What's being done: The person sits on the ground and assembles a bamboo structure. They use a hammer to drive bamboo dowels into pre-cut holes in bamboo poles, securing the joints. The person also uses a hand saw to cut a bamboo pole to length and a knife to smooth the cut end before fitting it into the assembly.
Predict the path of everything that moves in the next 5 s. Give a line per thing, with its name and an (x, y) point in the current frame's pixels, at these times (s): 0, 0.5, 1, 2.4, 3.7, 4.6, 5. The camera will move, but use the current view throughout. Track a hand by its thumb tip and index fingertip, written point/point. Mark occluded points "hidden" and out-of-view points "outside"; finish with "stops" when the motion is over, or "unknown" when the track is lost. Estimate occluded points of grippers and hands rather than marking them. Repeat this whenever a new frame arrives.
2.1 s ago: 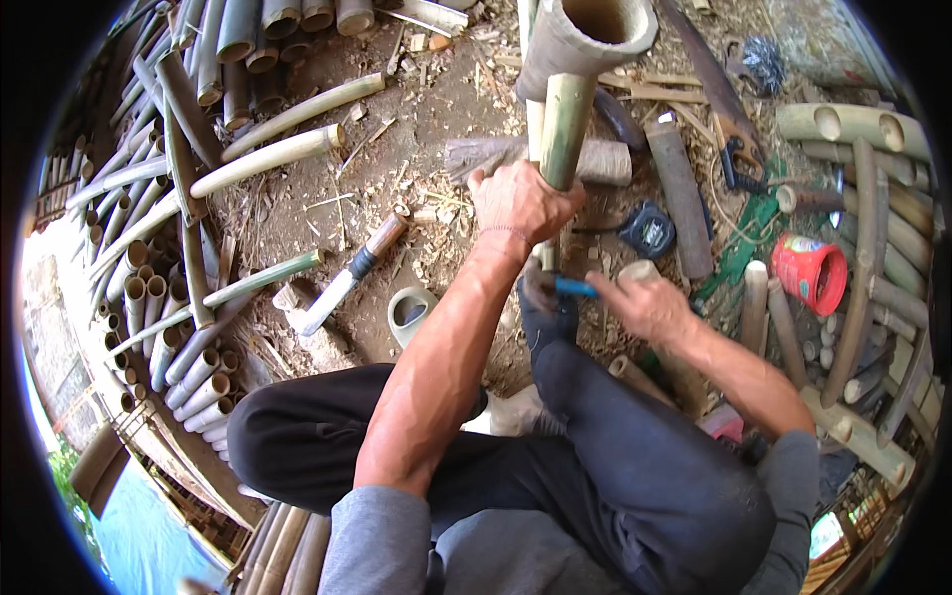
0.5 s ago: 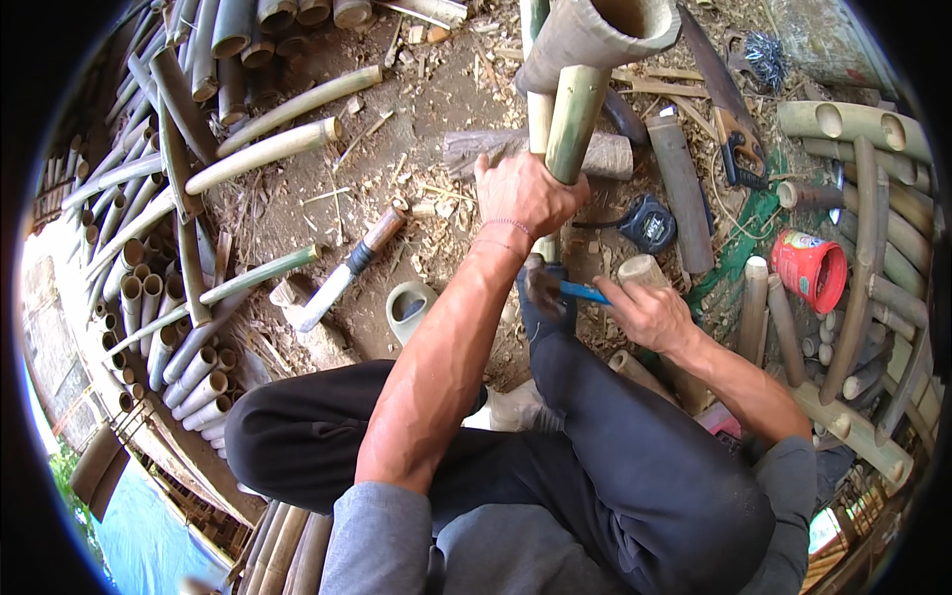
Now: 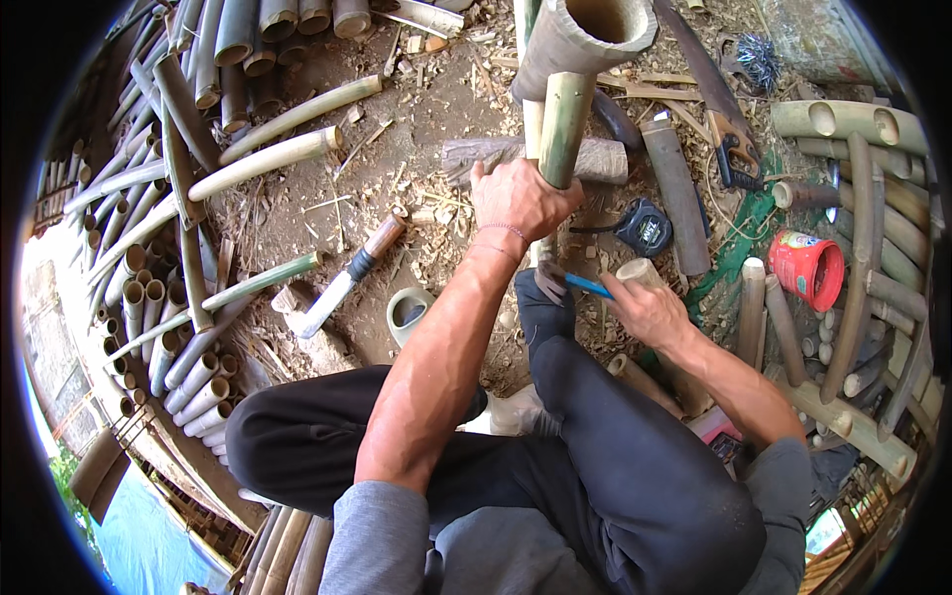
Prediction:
claw hammer with blue handle: (585, 284) (691, 361) (688, 360) (559, 271) (563, 251) (565, 246) (565, 254)
bamboo frame with long pole, crosspiece and brace: (561, 131) (552, 140) (552, 140) (538, 159) (547, 165) (539, 168) (554, 164)
left hand: (572, 188)/(537, 187) (600, 214)/(589, 209) (607, 213)/(597, 206) (542, 237)/(537, 231) (561, 243)/(546, 228) (561, 255)/(545, 233) (566, 257)/(542, 237)
right hand: (609, 303)/(606, 276) (684, 382)/(681, 371) (681, 382)/(677, 374) (599, 303)/(569, 261) (600, 280)/(564, 238) (604, 277)/(571, 237) (587, 274)/(554, 237)

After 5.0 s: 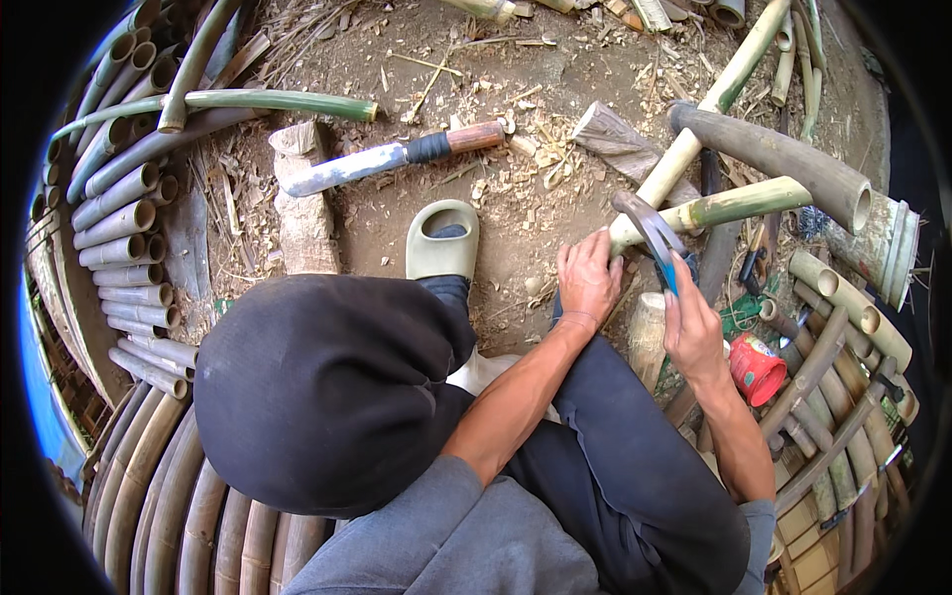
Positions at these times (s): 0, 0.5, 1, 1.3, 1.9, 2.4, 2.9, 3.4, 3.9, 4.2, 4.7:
claw hammer with blue handle: (668, 271) (653, 256) (671, 274) (670, 277) (668, 282) (656, 269) (636, 271) (660, 387) (617, 410) (617, 395) (635, 349)
bamboo frame with long pole, crosspiece and brace: (718, 208) (715, 207) (715, 207) (715, 207) (716, 209) (716, 210) (714, 210) (732, 196) (732, 196) (732, 196) (710, 181)
left hand: (616, 261)/(605, 233) (617, 260)/(601, 243) (623, 249)/(602, 240) (621, 249)/(601, 245) (615, 248)/(600, 245) (620, 248)/(599, 245) (617, 251)/(597, 247) (650, 283)/(645, 276) (639, 225)/(634, 217) (654, 250)/(660, 233) (630, 236)/(636, 233)
right hand: (668, 295)/(677, 255) (669, 296)/(669, 255) (667, 292)/(670, 254) (666, 293)/(668, 254) (662, 299)/(665, 261) (660, 295)/(669, 261) (654, 298)/(657, 265) (642, 403)/(643, 390) (603, 423)/(595, 418) (603, 408)/(603, 398) (623, 366)/(625, 353)

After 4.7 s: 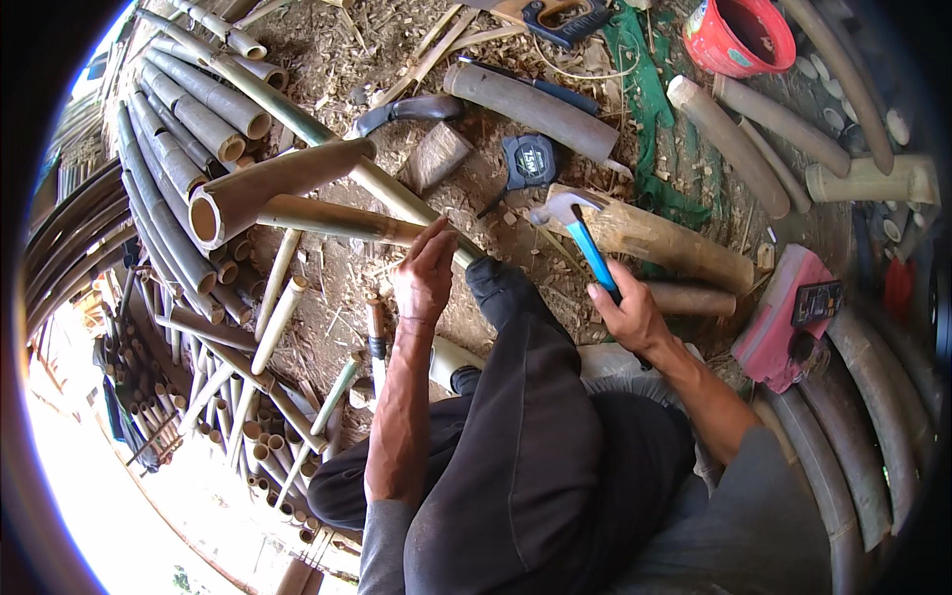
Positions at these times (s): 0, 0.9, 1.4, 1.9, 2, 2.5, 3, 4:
claw hammer with blue handle: (591, 254) (519, 257) (503, 269) (525, 266) (527, 261) (520, 262) stops
left hand: (448, 240)/(448, 231) (449, 242)/(449, 233) (452, 241)/(450, 235) (445, 261)/(426, 248) (460, 266)/(415, 255) (461, 233)/(428, 241) (459, 241)/(429, 241) (440, 230)/(427, 230)
right hand: (592, 287)/(594, 266) (530, 286)/(529, 256) (522, 293)/(519, 269) (535, 293)/(531, 276) (539, 291)/(537, 279) (531, 288)/(528, 267) (526, 287)/(522, 260) (523, 283)/(531, 277)

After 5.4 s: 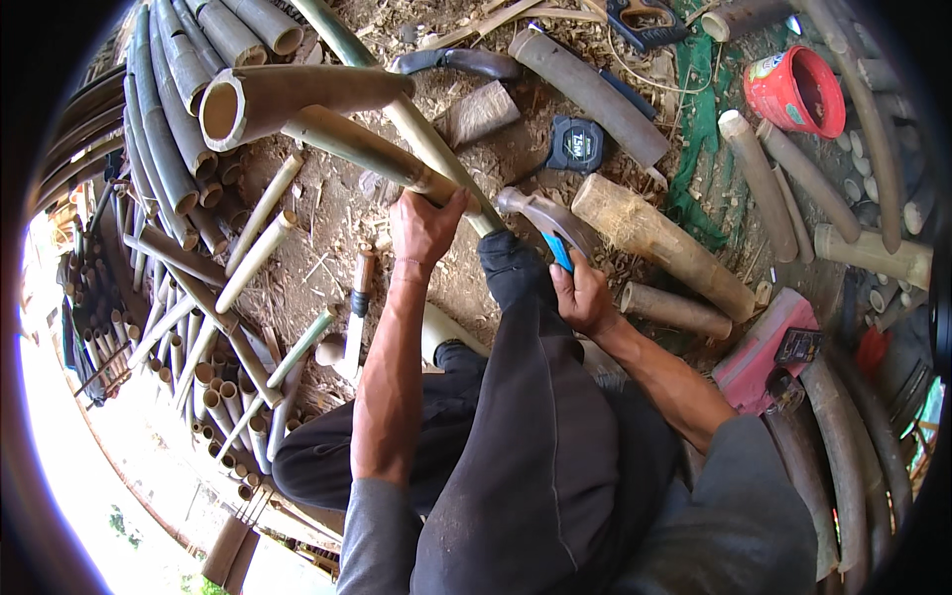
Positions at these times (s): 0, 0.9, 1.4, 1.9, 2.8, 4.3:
claw hammer with blue handle: (558, 251) (533, 244) (686, 256) hidden hidden hidden
bamboo frame with long pole, crosspiece and brace: (369, 150) (380, 146) (381, 114) (393, 175) (373, 197) (345, 115)
left hand: (466, 186)/(450, 188) (465, 188)/(447, 187) (416, 101)/(331, 89) (308, 121)/(276, 119) (233, 226)/(242, 217) (315, 176)/(323, 182)
right hand: (551, 264)/(560, 262) (539, 254)/(552, 259) (686, 280)/(695, 256) (689, 276)/(706, 252) (500, 228)/(509, 213) (563, 172)/(559, 127)

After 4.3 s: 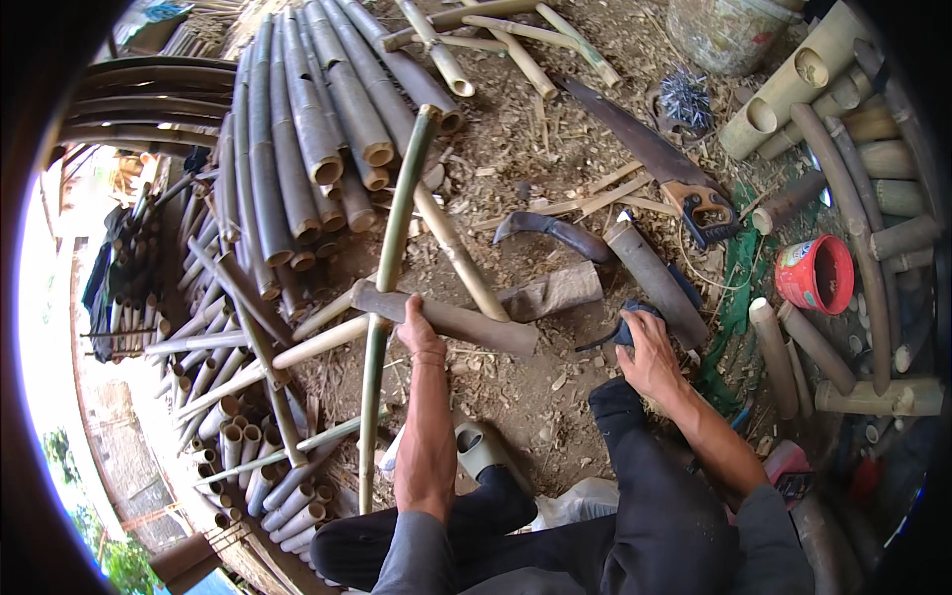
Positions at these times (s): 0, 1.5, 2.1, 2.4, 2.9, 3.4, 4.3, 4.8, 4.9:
claw hammer with blue handle: hidden (731, 406) (731, 406) (731, 406) (731, 406) (743, 443) (651, 311) (554, 293) (568, 274)
bamboo frame with long pole, crosspiece and brace: (454, 245) (478, 258) (474, 256) (478, 253) (478, 253) (478, 253) (474, 245) stops
left hand: (417, 292)/(419, 297) (437, 300)/(429, 291) (482, 314)/(480, 307) (524, 328)/(518, 307) (621, 430)/(628, 414) (499, 314)/(500, 304) (508, 313)/(502, 312) stops
right hand: (625, 347)/(630, 311) (725, 109)/(733, 113) (715, 99)/(716, 106) (724, 119)/(724, 129) (628, 431)/(626, 427) (759, 416)/(779, 413) (656, 341)/(647, 316) (588, 319)/(570, 283) (591, 313)/(577, 279)

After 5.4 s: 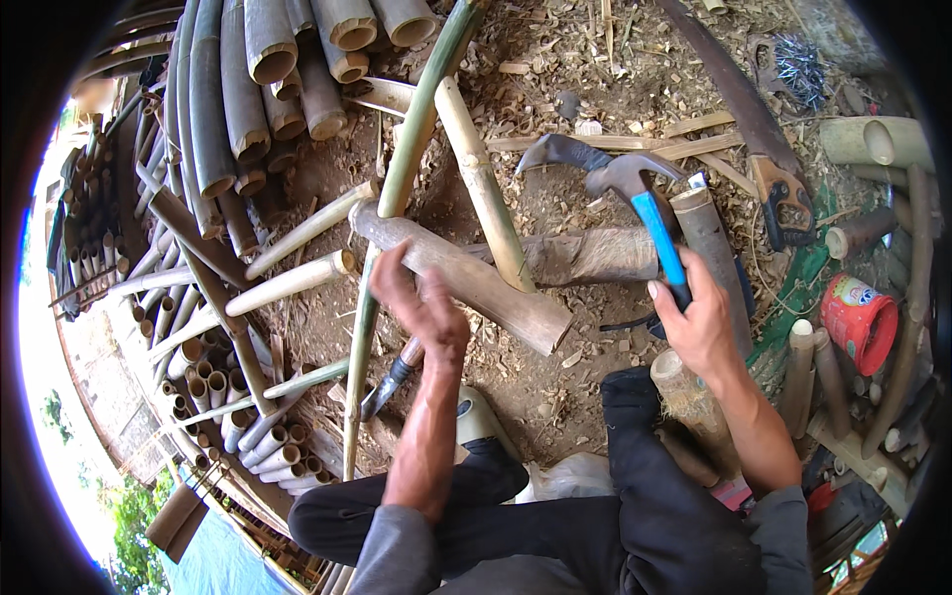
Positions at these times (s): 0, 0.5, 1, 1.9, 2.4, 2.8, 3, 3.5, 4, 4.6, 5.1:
claw hammer with blue handle: (660, 241) (636, 232) (628, 235) (634, 255) (634, 254) (629, 269) (629, 254) (619, 252) (634, 254) (612, 274) (693, 229)
bamboo frame with long pole, crosspiece and brace: (480, 181) (480, 181) (480, 181) (478, 162) (474, 164) (477, 164) (480, 165) stops
short weathered wooden log: (562, 257) (561, 296) (545, 281) stops
left hand: (447, 270)/(422, 246) (478, 346)/(473, 339) (472, 296)/(449, 269) (525, 267)/(519, 262) (530, 276)/(525, 251) (505, 336)/(535, 261) (505, 333)/(535, 262) (504, 331)/(534, 264) (498, 298)/(524, 231) (501, 309)/(529, 234) (502, 310)/(528, 237)
right hand: (650, 289)/(672, 239) (625, 267)/(643, 244) (633, 273)/(635, 246) (641, 310)/(636, 251) (653, 303)/(649, 243) (651, 310)/(641, 254) (645, 302)/(637, 246) (644, 298)/(635, 238) (656, 298)/(656, 236) (645, 309)/(635, 250) (670, 288)/(673, 226)

